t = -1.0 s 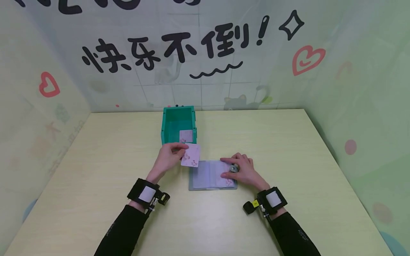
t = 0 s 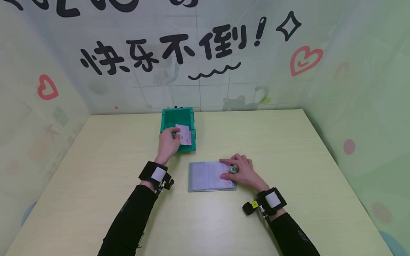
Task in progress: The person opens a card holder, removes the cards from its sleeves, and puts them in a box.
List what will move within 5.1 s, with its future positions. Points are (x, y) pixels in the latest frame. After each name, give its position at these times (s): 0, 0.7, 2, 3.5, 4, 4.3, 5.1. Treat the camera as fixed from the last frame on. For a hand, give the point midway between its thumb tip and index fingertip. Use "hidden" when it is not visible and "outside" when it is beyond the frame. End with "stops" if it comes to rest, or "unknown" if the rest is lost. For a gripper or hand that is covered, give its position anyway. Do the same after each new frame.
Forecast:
left hand: (178, 132) (182, 137) (190, 141) (204, 165) (205, 166) (200, 164) (194, 167)
right hand: (218, 167) (218, 167) (218, 167) (212, 166) (210, 166) (208, 171) (204, 177)

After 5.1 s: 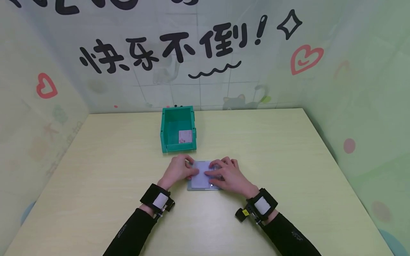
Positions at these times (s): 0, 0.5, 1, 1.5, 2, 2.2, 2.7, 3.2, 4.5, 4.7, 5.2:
gray card holder with clear sleeves: (211, 176) (212, 176) (207, 177) stops
pink floral card: (219, 178) (219, 178) (218, 175) (213, 175) (213, 175) (213, 175) (213, 175) (212, 176) (215, 175) (214, 175) (196, 169)
left hand: (194, 166) (197, 165) (204, 164) (201, 165) (201, 166) (201, 166) (202, 167) (202, 167) (204, 168) (203, 167) (190, 158)
right hand: (205, 176) (220, 168) (217, 169) (212, 169) (212, 169) (212, 169) (213, 169) (224, 173) (214, 163) (213, 167) (214, 168)

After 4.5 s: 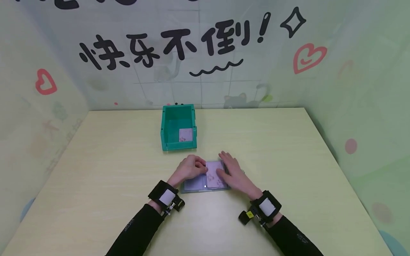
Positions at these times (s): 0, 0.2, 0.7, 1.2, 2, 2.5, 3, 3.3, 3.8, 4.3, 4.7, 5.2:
pink floral card: (215, 174) (214, 174) (196, 168) (184, 135) stops
left hand: (204, 166) (203, 165) (190, 156) (177, 130) (181, 132) (182, 140) (190, 141) (204, 161) stops

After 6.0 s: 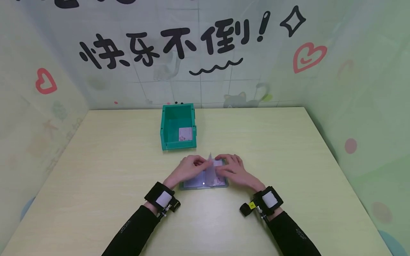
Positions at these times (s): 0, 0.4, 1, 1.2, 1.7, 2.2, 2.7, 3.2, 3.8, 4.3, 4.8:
pink floral card: (217, 176) (217, 176) (217, 176) (214, 172) (213, 172) (212, 172) (212, 172) (211, 172) (210, 172) (203, 171) (189, 154)
left hand: (207, 162) (202, 164) (195, 162) (201, 165) (203, 164) (203, 164) (202, 165) (201, 165) (201, 164) (195, 163) (181, 147)

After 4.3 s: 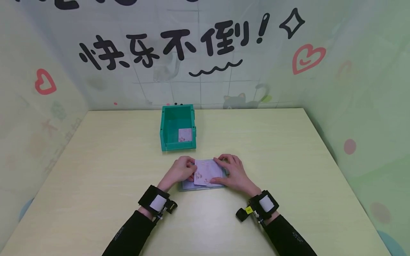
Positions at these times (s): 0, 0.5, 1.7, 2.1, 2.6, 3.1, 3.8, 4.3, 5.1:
pink floral card: (203, 172) (188, 155) (185, 133) stops
left hand: (195, 164) (181, 148) (182, 138) (182, 142) (193, 148) (202, 173) (202, 174) (201, 174) (204, 165)

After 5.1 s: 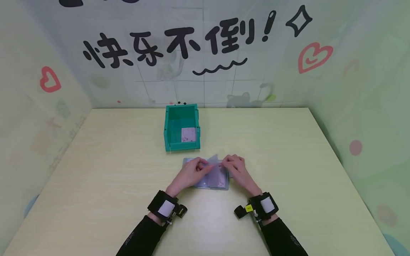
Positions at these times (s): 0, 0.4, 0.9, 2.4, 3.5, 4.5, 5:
pink floral card: (218, 178) (218, 178) (218, 178) (216, 173) (197, 170) (186, 132) (186, 131)
left hand: (207, 164) (204, 166) (191, 164) (206, 165) (190, 159) (181, 127) (182, 126)
right hand: (219, 164) (209, 169) (209, 168) (218, 167) stops

